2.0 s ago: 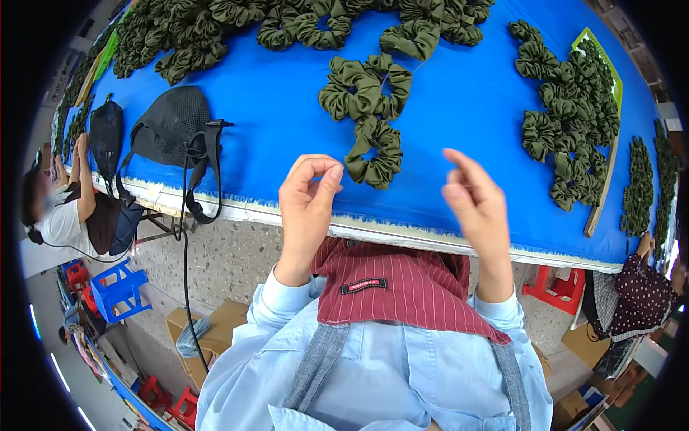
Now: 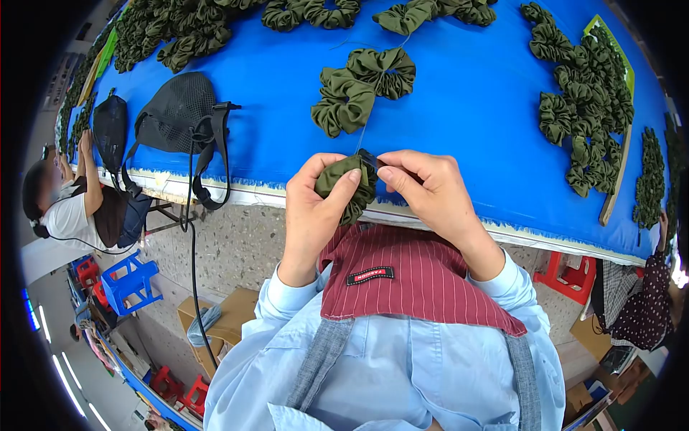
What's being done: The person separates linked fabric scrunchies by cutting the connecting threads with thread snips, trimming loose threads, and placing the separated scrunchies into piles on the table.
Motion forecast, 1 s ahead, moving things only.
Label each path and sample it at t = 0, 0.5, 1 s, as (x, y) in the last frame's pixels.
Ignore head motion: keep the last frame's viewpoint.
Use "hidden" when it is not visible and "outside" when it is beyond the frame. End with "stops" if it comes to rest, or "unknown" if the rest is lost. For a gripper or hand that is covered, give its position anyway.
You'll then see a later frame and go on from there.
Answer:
olive green scrunchie: hidden (347, 188) (339, 172)

